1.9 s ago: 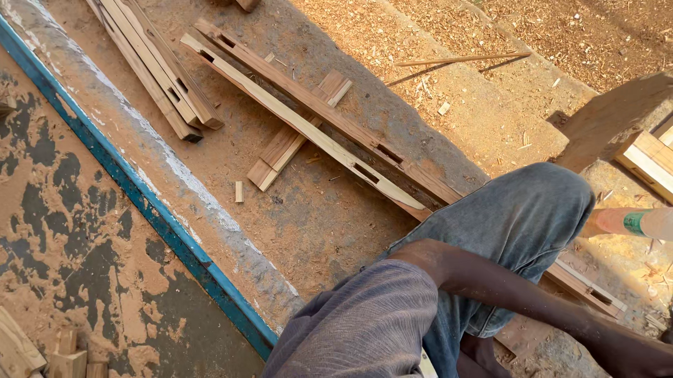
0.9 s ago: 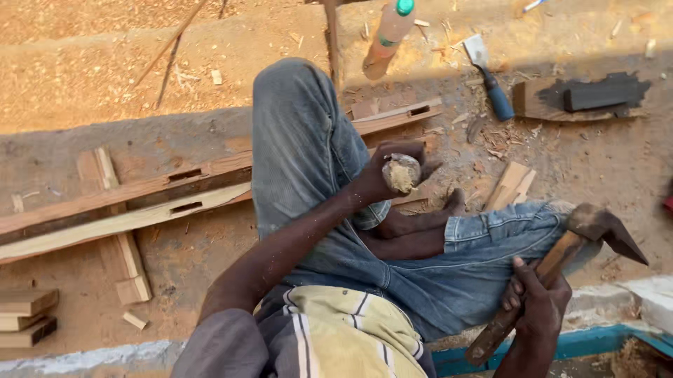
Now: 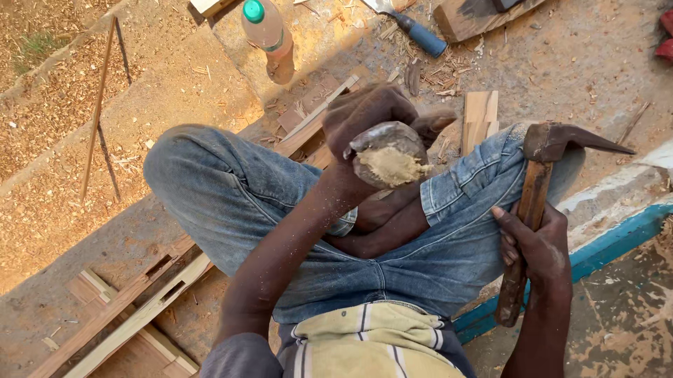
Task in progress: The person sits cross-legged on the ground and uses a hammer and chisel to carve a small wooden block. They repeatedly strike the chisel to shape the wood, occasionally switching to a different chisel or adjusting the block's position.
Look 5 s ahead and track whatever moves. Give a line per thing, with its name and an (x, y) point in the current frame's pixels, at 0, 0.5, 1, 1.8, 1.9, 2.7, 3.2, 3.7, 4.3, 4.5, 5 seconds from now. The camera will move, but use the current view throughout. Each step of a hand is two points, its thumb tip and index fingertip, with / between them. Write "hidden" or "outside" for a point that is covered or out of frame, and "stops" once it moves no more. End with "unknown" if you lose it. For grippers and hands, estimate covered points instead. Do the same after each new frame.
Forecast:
wooden-handled adze hammer: (534, 197) (538, 208) (538, 199) (544, 198) (545, 198) (577, 220) (514, 164) (464, 161) (457, 166) (661, 214) (477, 193)
black-handled narrow chisel: (387, 155) (344, 139) (392, 119) (399, 123) (399, 124) (422, 120) (384, 110) (391, 127) (381, 117) (380, 108) (377, 108)
left hand: (429, 134)/(402, 130) (387, 143)/(365, 135) (407, 142)/(389, 99) (406, 148)/(392, 99) (405, 150)/(394, 99) (424, 140)/(422, 103) (404, 131)/(381, 89) (401, 139)/(390, 102) (393, 129)/(376, 96) (393, 126)/(373, 88) (399, 118)/(383, 84)
right hand: (498, 210)/(513, 221) (499, 222)/(514, 233) (499, 209)/(514, 221) (503, 207)/(518, 219) (504, 207)/(518, 220) (515, 212)/(535, 224) (487, 167)/(516, 163) (457, 180)/(479, 167) (450, 187)/(467, 182) (582, 199)/(594, 218) (464, 216)/(485, 203)

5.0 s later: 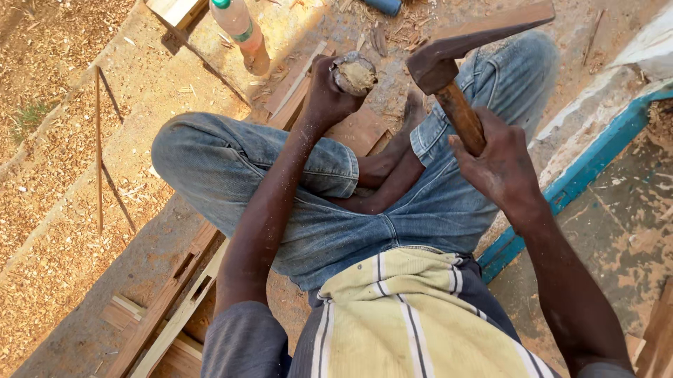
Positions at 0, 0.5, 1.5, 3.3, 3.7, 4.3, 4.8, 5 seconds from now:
wooden-handled adze hammer: (461, 116) (517, 124) (523, 148) (407, 87) (410, 52) (397, 83) (462, 63) (544, 47)
black-handled narrow chisel: (352, 75) (362, 74) (301, 49) (318, 94) (329, 63) (331, 79) (332, 105) (311, 103)
left hand: (375, 80)/(352, 50) (369, 93)/(352, 70) (335, 57)/(287, 33) (347, 78)/(317, 67) (354, 63)/(324, 53) (358, 65)/(324, 44) (351, 86)/(329, 84) (333, 75)/(328, 93)
right hand: (454, 140)/(470, 123) (482, 142)/(502, 148) (486, 158)/(503, 162) (432, 90)/(446, 64) (427, 63)/(437, 23) (417, 96)/(426, 55) (447, 55)/(458, 58) (534, 16)/(544, 33)

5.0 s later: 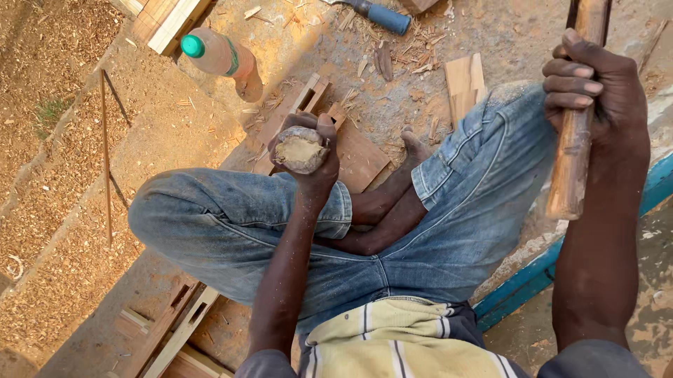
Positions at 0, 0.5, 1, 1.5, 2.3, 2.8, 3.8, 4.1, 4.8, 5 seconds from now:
wooden-handled adze hammer: (582, 73) (571, 58) (580, 49) (580, 49) (580, 49) (580, 49) (599, 92) (671, 217) (443, 116) (605, 188)
black-handled narrow chisel: (301, 150) (273, 152) (356, 66) (337, 69) (339, 80) (294, 91) (316, 119) (322, 100) (342, 113) (349, 120)
pale-edged mortised wooden rail: (203, 305) (203, 305) (203, 305) (198, 333) (199, 328) (211, 310) stops
left hand: (325, 119)/(319, 138) (291, 116)/(290, 131) (196, 266)/(192, 263) (244, 255)/(230, 244) (251, 277)/(233, 264) (323, 101)/(322, 80) (356, 123)/(338, 108) (356, 105)/(338, 103) (365, 117)/(335, 102) (367, 124)/(336, 107)
right hand: (571, 45)/(581, 65) (557, 55)/(575, 40) (344, 102)/(357, 95) (336, 101)/(355, 89) (347, 113)/(367, 96) (353, 147)/(348, 95) (586, 126)/(581, 121) outside (469, 154)/(492, 144) (500, 149)/(524, 166)

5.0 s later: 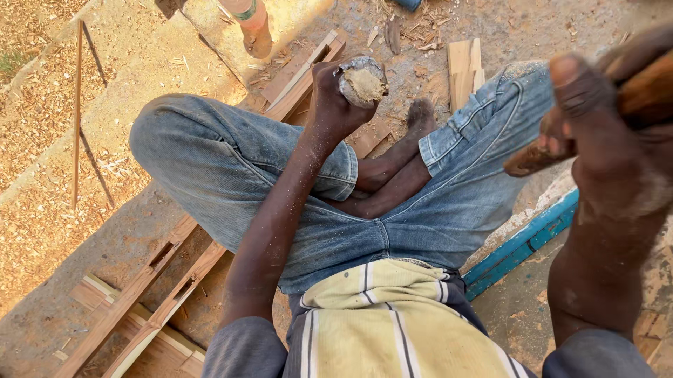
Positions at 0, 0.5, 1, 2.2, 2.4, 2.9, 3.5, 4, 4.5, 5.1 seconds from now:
wooden-handled adze hammer: (636, 100) (512, 66) (434, 107) (407, 113) (462, 108) (578, 103) (544, 89) (561, 60) stops
black-handled narrow chisel: (361, 83) (353, 92) (341, 83) (315, 110) (371, 52) (411, 40) (345, 141) (224, 168) outside outside
pale-edged mortised wooden rail: (202, 268) (202, 268) (202, 268) (202, 268) (202, 268) (202, 268) (202, 268) (202, 268) (186, 278) (198, 263)
left hand: (376, 91)/(350, 66) (369, 84)/(341, 65) (352, 94)/(319, 71) (329, 112)/(300, 91) (362, 77)/(344, 64) (398, 68)/(395, 52) (348, 127)/(340, 132) (233, 179)/(215, 190) (332, 140)/(305, 112) (339, 127)/(318, 114)
right hand: (535, 76)/(552, 97) (489, 112)/(513, 113) (444, 142)/(459, 121) (426, 160)/(434, 115) (456, 140)/(469, 124) (556, 105)/(553, 124) (539, 129)/(542, 131) (398, 89)/(406, 81) (402, 19)/(412, 24) outside/(451, 1)

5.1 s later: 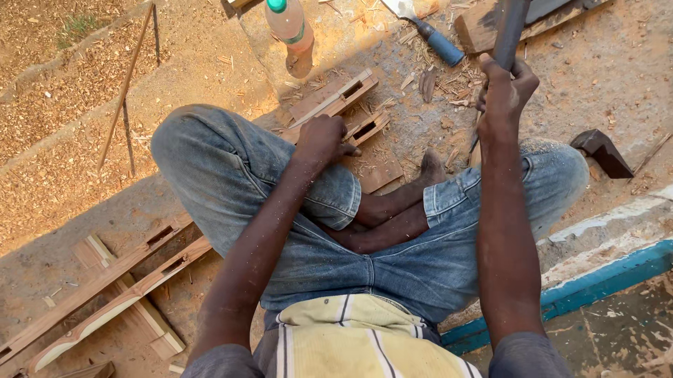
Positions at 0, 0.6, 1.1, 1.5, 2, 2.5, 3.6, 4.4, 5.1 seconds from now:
wooden-handled adze hammer: (597, 152) (597, 152) (597, 152) (597, 152) (602, 153) (600, 153) (569, 197) (578, 192) (582, 191)
black-handled narrow chisel: (505, 53) (569, 75) (558, 84) stops
blue-handled wide chisel: (429, 34) (429, 34) (420, 25) (384, 102) (345, 91) (362, 87) (307, 84) (383, 128) (387, 153)
pale-edged mortised wooden rail: (195, 252) (151, 261) stops
left hand: (359, 155)/(342, 139) (347, 80)/(343, 74) (328, 72)/(330, 63) (421, 121)/(431, 68) (405, 101)/(390, 108) (411, 105)/(390, 115) (341, 62)/(349, 67) (448, 162)/(423, 146) (439, 185)/(437, 167)
right hand: (485, 62)/(492, 66) (545, 86)/(574, 89) (440, 53)/(457, 36) (401, 123)/(428, 88) (578, 193)/(604, 190) (553, 176)/(547, 165) (545, 204)/(547, 203) (550, 204)/(551, 207) (559, 202)/(561, 207)

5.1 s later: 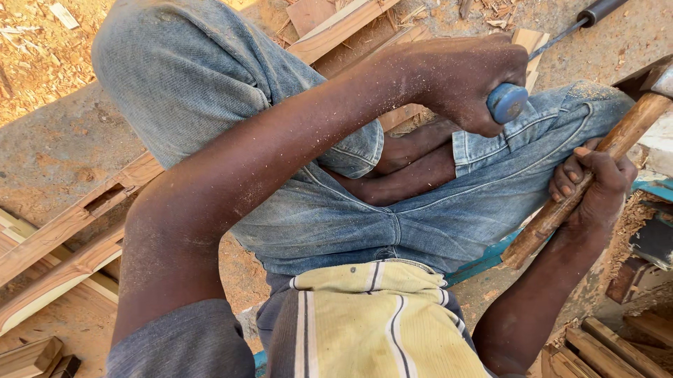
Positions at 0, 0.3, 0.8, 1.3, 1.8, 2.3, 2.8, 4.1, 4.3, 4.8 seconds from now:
wooden-handled adze hammer: (620, 142) (619, 141) (640, 169) (638, 204) (590, 111) (546, 97) (570, 101) (581, 159) (585, 155) (586, 155)
blue-handled wide chisel: (506, 103) (507, 89) (509, 86) (517, 69) (492, 53) (466, 41) (461, 40) (473, 18) outside (403, 16)
left hand: (488, 132)/(487, 109) (487, 125)/(489, 105) (484, 118)/(487, 101) (500, 109)/(508, 76) (482, 95)/(498, 62) (464, 80)/(468, 56) (457, 78)/(472, 43) (506, 47)/(481, 37) (508, 23)/(477, 22) (450, 25)/(424, 23)
right hand: (588, 151)/(586, 156) (588, 151)/(587, 157) (615, 163)/(605, 177) outside (568, 118)/(589, 142) (538, 115)/(560, 121) (557, 108)/(575, 113) (534, 157)/(545, 168) (547, 149)/(552, 163) (546, 148)/(550, 162)

